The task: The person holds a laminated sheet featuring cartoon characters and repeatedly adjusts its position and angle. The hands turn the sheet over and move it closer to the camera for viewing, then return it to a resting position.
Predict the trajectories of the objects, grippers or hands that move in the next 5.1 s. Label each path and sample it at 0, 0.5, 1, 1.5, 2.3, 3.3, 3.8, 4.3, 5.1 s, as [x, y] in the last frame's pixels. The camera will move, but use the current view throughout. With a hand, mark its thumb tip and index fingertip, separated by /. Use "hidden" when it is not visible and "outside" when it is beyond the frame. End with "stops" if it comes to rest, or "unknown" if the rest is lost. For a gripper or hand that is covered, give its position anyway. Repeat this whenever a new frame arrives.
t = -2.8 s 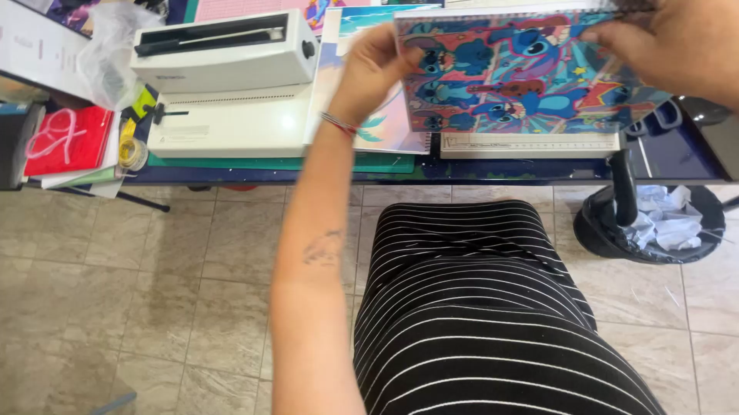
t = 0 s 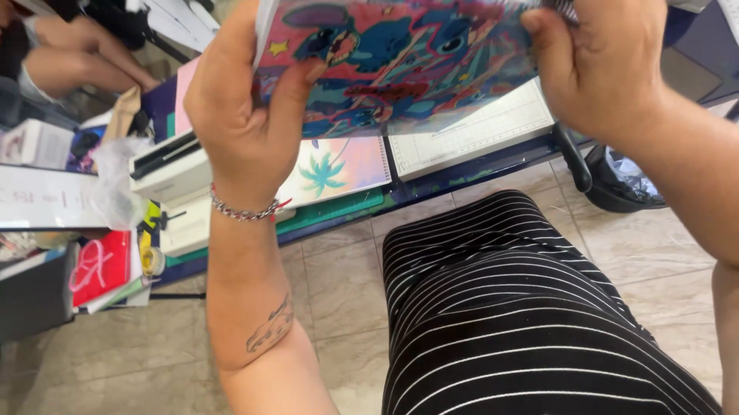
Stitch cartoon spiral notebook: [404, 71] [463, 93] [492, 69] [436, 85] [401, 109] [407, 156] [396, 163] [397, 169] [405, 168]
left hand: [308, 54]/[269, 6] [366, 58]/outside [336, 131]/[297, 39] [354, 167]/[321, 121] [353, 169]/[319, 131] [380, 212]/[339, 187] [377, 215]/[326, 193] [382, 214]/[335, 197] [386, 218]/[332, 200]
right hand: [550, 16]/outside [573, 100]/[576, 57] [675, 109]/[696, 81] [559, 126]/[575, 74] [554, 138]/[535, 97] [547, 151]/[527, 129] [532, 160]/[527, 136] [534, 170]/[526, 138] [546, 156]/[550, 131]

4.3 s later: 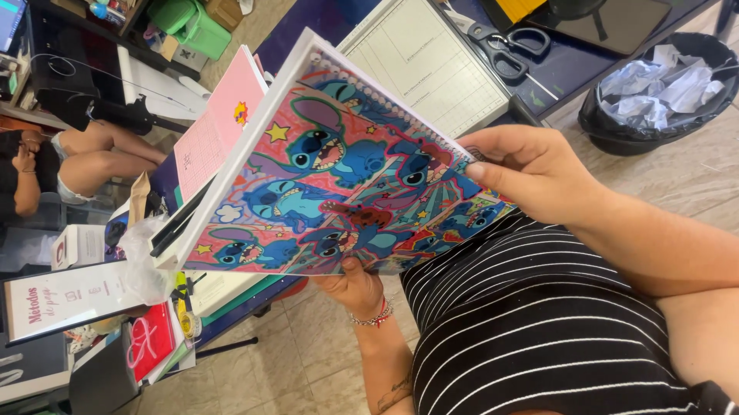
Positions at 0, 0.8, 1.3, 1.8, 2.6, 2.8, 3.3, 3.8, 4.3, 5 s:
Stitch cartoon spiral notebook: [344, 205] [352, 203] [355, 216] [334, 237] [339, 231] [323, 228] [328, 230] [337, 228] [334, 224] [348, 223]
left hand: [350, 247]/[303, 242] [355, 250]/[301, 246] [354, 266]/[295, 264] [342, 278]/[289, 274] [349, 273]/[293, 272] [337, 273]/[282, 267] [337, 274]/[281, 262] [337, 272]/[281, 260] [340, 269]/[289, 265] [351, 270]/[294, 266]
right hand: [465, 175]/[450, 147] [476, 157]/[473, 132] [476, 156]/[477, 131] [468, 160]/[442, 152] [457, 174]/[455, 148] [466, 165]/[442, 158] [452, 184]/[442, 169] [460, 185]/[443, 161] [462, 185]/[458, 151] [464, 169]/[473, 143]

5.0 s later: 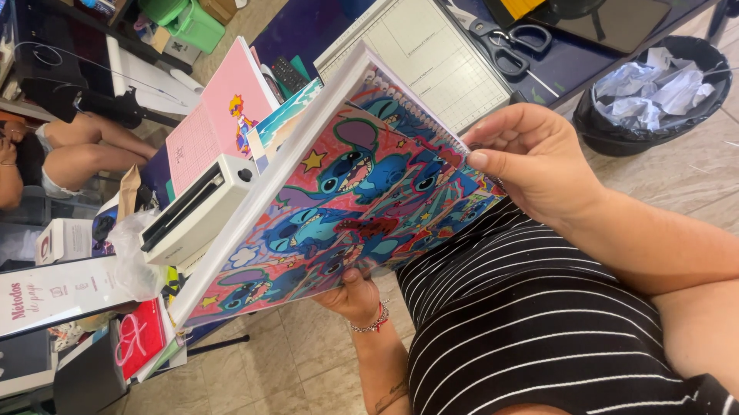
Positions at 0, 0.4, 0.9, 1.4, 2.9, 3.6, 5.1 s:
Stitch cartoon spiral notebook: [349, 217] [352, 219] [349, 223] [345, 221] [351, 223] [342, 211] [337, 226]
left hand: [351, 265]/[293, 260] [353, 268]/[307, 253] [345, 270]/[300, 258] [348, 266]/[296, 258] [354, 272]/[301, 265] [344, 260]/[298, 258] [344, 272]/[286, 270]
right hand: [468, 161]/[477, 135] [459, 166]/[458, 129] [461, 174]/[452, 150] [465, 166]/[445, 149] [460, 171]/[454, 155] [461, 167]/[436, 166] [453, 164]/[441, 159]

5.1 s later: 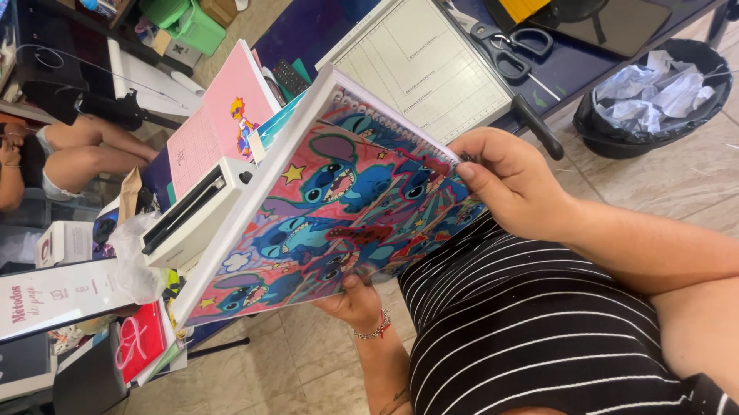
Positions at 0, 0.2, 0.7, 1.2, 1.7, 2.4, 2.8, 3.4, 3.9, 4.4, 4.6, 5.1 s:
Stitch cartoon spiral notebook: [339, 226] [335, 225] [341, 233] [339, 237] [341, 226] [347, 226] [349, 227] [359, 245] [359, 234] [355, 229] [356, 229] [369, 221]
left hand: [347, 272]/[288, 270] [345, 271]/[286, 273] [346, 271]/[283, 276] [345, 276]/[288, 273] [345, 270]/[288, 264] [348, 271]/[294, 270] [351, 272]/[293, 274] [356, 286]/[294, 294] [353, 281]/[294, 281] [351, 278]/[301, 274] [351, 275]/[299, 275] [363, 271]/[304, 273]
right hand: [457, 163]/[444, 158] [456, 165]/[444, 160] [456, 172]/[449, 159] [454, 191]/[448, 165] [461, 182]/[455, 151] [461, 170]/[465, 147] [464, 166]/[468, 143] [460, 175]/[462, 133] [468, 169]/[444, 159] [466, 169]/[444, 164] [466, 168]/[452, 161] [464, 166]/[460, 149]

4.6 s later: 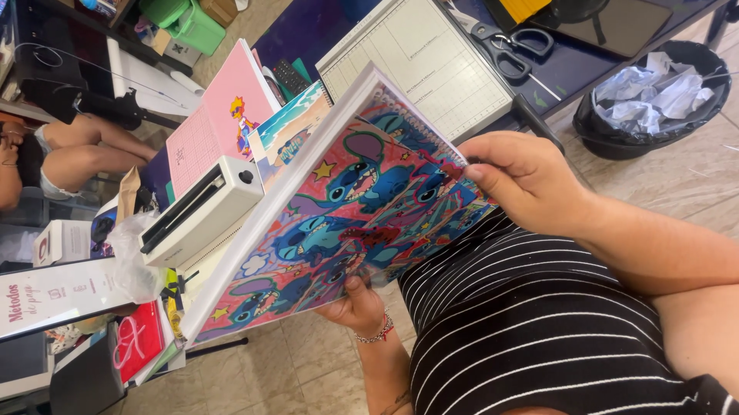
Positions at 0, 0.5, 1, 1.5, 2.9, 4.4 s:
Stitch cartoon spiral notebook: [356, 226] [369, 218] [349, 214] [346, 219] [354, 211] [372, 221]
left hand: [351, 272]/[299, 272] [362, 268]/[304, 270] [351, 264]/[301, 258] [347, 267]/[298, 264] [358, 259]/[309, 255] [365, 274]/[305, 278]
right hand: [467, 165]/[452, 157] [465, 162]/[460, 145] [464, 169]/[448, 148] [461, 166]/[457, 146] [473, 160]/[466, 135] [471, 154]/[479, 129]

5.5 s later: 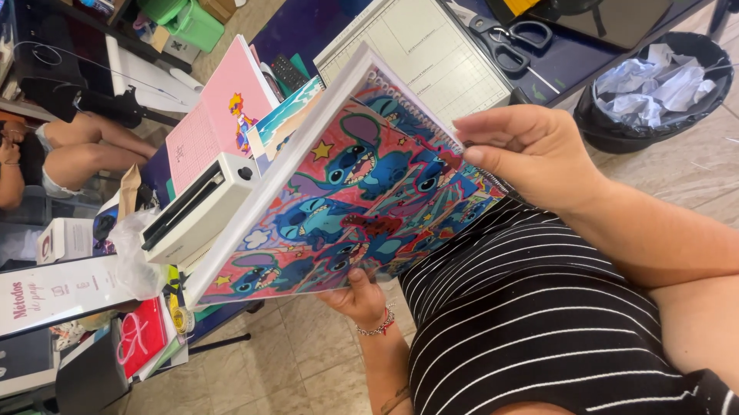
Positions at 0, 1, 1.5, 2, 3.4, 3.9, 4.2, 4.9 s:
right hand: [466, 160]/[461, 125] [446, 175]/[424, 145] [459, 165]/[451, 140] [459, 157]/[468, 130] [460, 158]/[474, 131] [467, 145]/[470, 125] [460, 148]/[469, 129] [455, 173]/[459, 144]

